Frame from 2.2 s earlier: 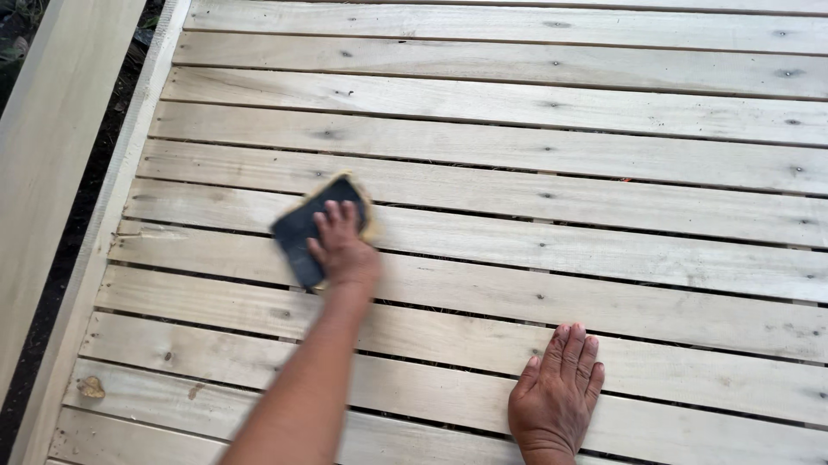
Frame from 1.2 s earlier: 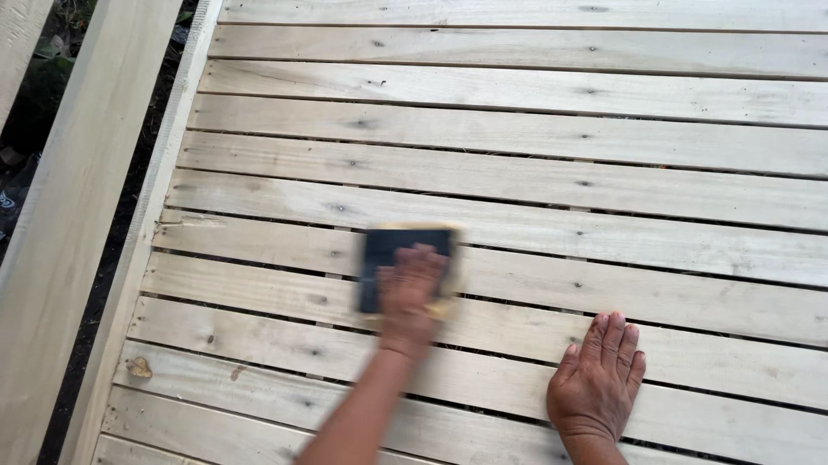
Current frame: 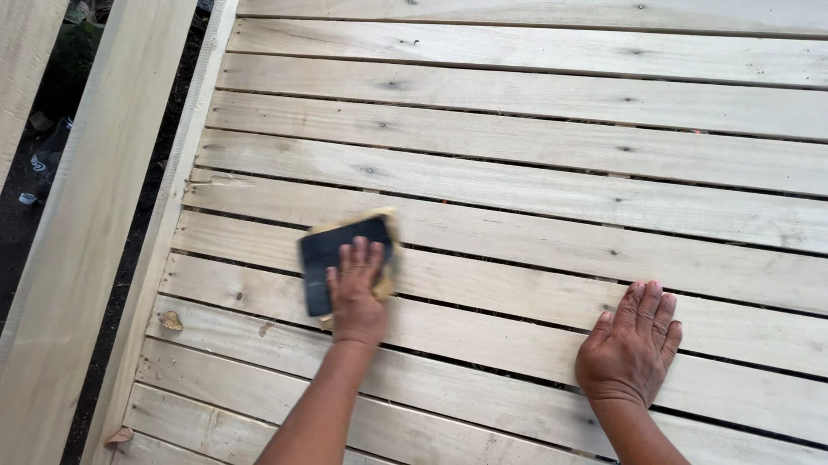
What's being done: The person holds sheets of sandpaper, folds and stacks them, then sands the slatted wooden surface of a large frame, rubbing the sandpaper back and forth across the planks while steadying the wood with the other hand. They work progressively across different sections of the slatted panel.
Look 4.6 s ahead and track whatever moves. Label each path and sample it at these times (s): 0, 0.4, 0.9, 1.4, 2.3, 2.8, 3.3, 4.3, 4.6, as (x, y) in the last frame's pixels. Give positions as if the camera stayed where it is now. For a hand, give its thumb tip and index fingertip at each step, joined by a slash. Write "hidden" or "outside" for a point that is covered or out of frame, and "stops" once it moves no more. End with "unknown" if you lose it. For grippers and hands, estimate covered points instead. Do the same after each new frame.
folded black and yellow sandpaper stack: (348, 265) (476, 291) (488, 306) (491, 290) (308, 256) (334, 250) (470, 267) (683, 314) (548, 277)
left hand: (405, 283)/(399, 243) (477, 318)/(495, 281) (479, 331)/(504, 291) (488, 316)/(506, 276) (368, 267)/(347, 223) (391, 261)/(377, 220) (488, 291)/(499, 252) (674, 342)/(710, 302) (570, 287)/(577, 239)
right hand: (607, 314)/(643, 283) (612, 310)/(649, 279) (615, 308)/(651, 276) (617, 306)/(653, 275) (615, 314)/(648, 283) (611, 313)/(644, 282) (612, 315)/(633, 281) (802, 333)/(814, 291) (784, 334)/(805, 288)

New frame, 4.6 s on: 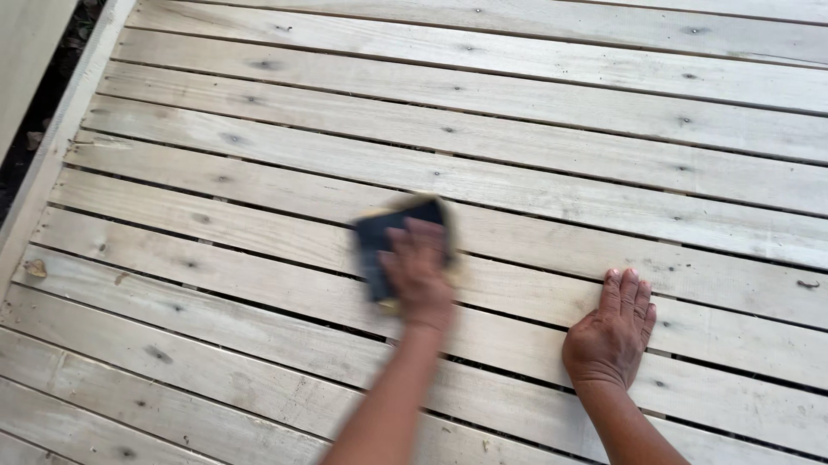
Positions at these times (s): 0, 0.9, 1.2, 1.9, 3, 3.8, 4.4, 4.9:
folded black and yellow sandpaper stack: (405, 251) (468, 273) (446, 263) (502, 295) (554, 241) (445, 199) (345, 174) (538, 224)
left hand: (426, 262)/(431, 216) (485, 299)/(493, 262) (483, 282)/(479, 240) (496, 321)/(520, 278) (556, 263)/(569, 225) (465, 216)/(472, 177) (389, 183)/(385, 144) (541, 246)/(559, 208)
right hand: (599, 309)/(616, 268) (595, 307)/(611, 269) (590, 309)/(612, 269) (595, 310)/(611, 270) (593, 308)/(622, 274) (629, 269)/(686, 252) (631, 273)/(687, 256) (643, 277)/(685, 257)

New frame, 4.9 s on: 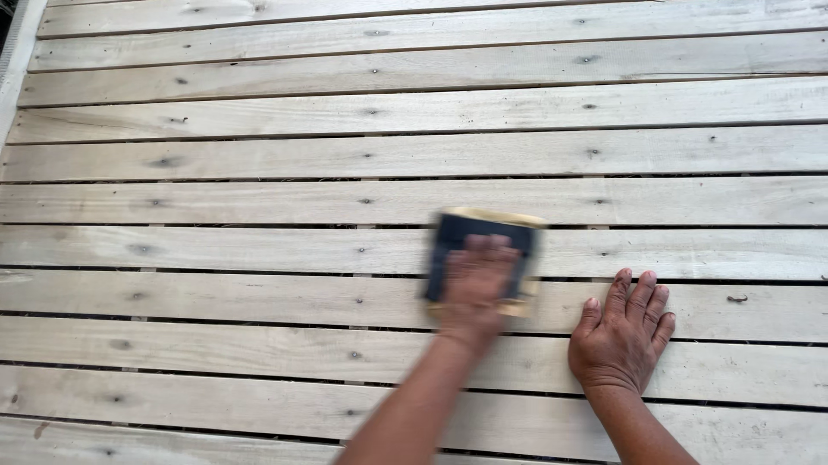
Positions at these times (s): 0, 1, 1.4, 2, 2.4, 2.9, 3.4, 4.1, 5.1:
folded black and yellow sandpaper stack: (483, 262) (623, 270) (485, 255) (539, 255) (472, 281) (516, 300) (557, 318) (418, 338) (440, 338)
left hand: (490, 284)/(499, 243) (624, 286)/(636, 242) (526, 253)/(518, 207) (576, 260)/(571, 214) (516, 288)/(512, 250) (534, 321)/(542, 278) (566, 342)/(582, 299) (466, 345)/(458, 303) (455, 354)/(463, 310)
right hand: (592, 299)/(628, 270) (758, 322)/(797, 292) (746, 322)/(789, 291) (734, 321)/(781, 290) (735, 322)/(782, 292) (743, 319)/(788, 288) (752, 313)/(791, 284) (698, 365)/(736, 330) (681, 361)/(742, 332)

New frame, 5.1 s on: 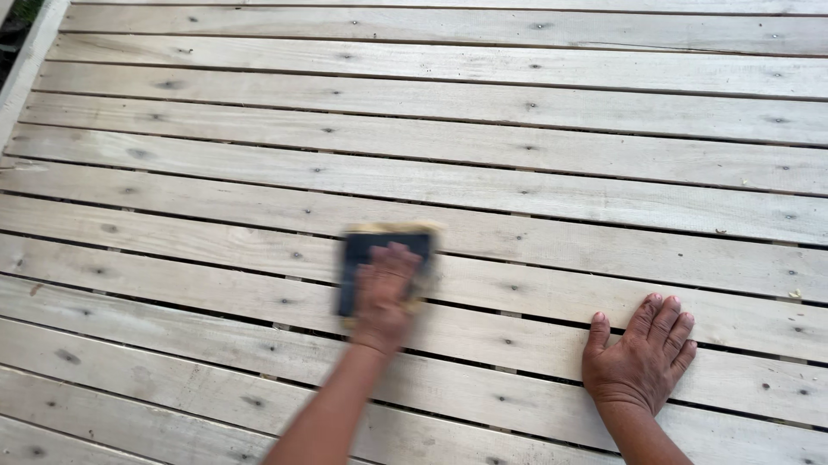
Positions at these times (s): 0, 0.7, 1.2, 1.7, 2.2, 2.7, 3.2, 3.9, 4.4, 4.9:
folded black and yellow sandpaper stack: (387, 273) (331, 264) (375, 270) (526, 305) (499, 289) (488, 283) (492, 256) (520, 201) (718, 258) (602, 226)
left hand: (399, 290)/(411, 251) (373, 276)/(369, 234) (389, 279)/(405, 243) (523, 328)/(542, 291) (498, 308)/(512, 263) (513, 301)/(514, 255) (541, 271)/(528, 225) (549, 231)/(532, 202) (696, 276)/(725, 238) (607, 235)/(611, 197)
right hand: (599, 316)/(660, 296) (601, 316)/(661, 297) (614, 318)/(664, 296) (622, 322)/(664, 298) (600, 324)/(619, 287) (776, 315)/outside outside (771, 312)/outside (774, 315)/outside (773, 319)/outside

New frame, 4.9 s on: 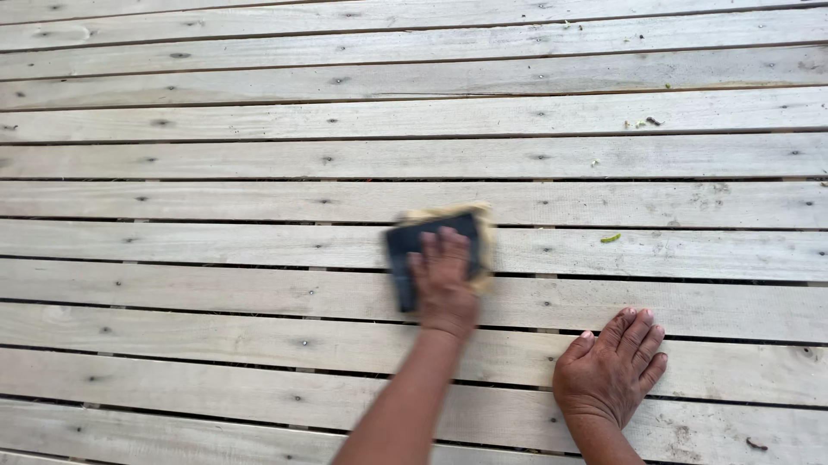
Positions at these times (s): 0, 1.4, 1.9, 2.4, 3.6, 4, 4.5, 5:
folded black and yellow sandpaper stack: (439, 257) (371, 247) (510, 288) (480, 283) (491, 274) (620, 270) (575, 291) (536, 306)
left hand: (445, 266)/(444, 229) (399, 252)/(394, 215) (504, 307)/(515, 267) (483, 309)/(493, 269) (495, 300)/(499, 248) (623, 295)/(639, 247) (595, 312)/(590, 268) (561, 321)/(557, 274)
right hand: (585, 335)/(636, 307) (586, 334)/(635, 307) (589, 332)/(637, 305) (590, 330)/(639, 304) (674, 300)/(734, 274) (698, 323)/(765, 305) stops

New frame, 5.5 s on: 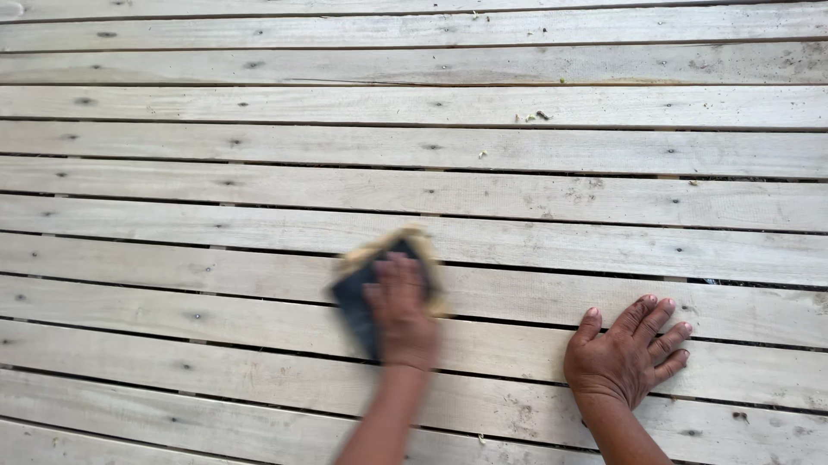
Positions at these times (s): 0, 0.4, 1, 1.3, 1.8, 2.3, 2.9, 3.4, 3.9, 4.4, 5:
folded black and yellow sandpaper stack: (386, 291) (299, 281) (263, 290) (421, 328) (369, 328) (302, 322) (294, 314) (305, 290) (278, 287) (292, 293) (275, 298)
left hand: (423, 300)/(411, 256) (345, 290)/(334, 248) (310, 294)/(304, 256) (426, 361)/(438, 308) (373, 349)/(382, 301) (335, 337)/(331, 294) (331, 323)/(316, 280) (365, 302)/(334, 260) (328, 292)/(311, 254) (329, 312)/(324, 262) (319, 299)/(311, 264)
right hand: (593, 313)/(657, 297) (597, 314)/(660, 299) (619, 312)/(671, 294) (508, 332)/(554, 309) (495, 341)/(542, 315) (500, 340)/(547, 313) (505, 341)/(553, 314) (504, 343)/(550, 316) (493, 347)/(539, 319) stops

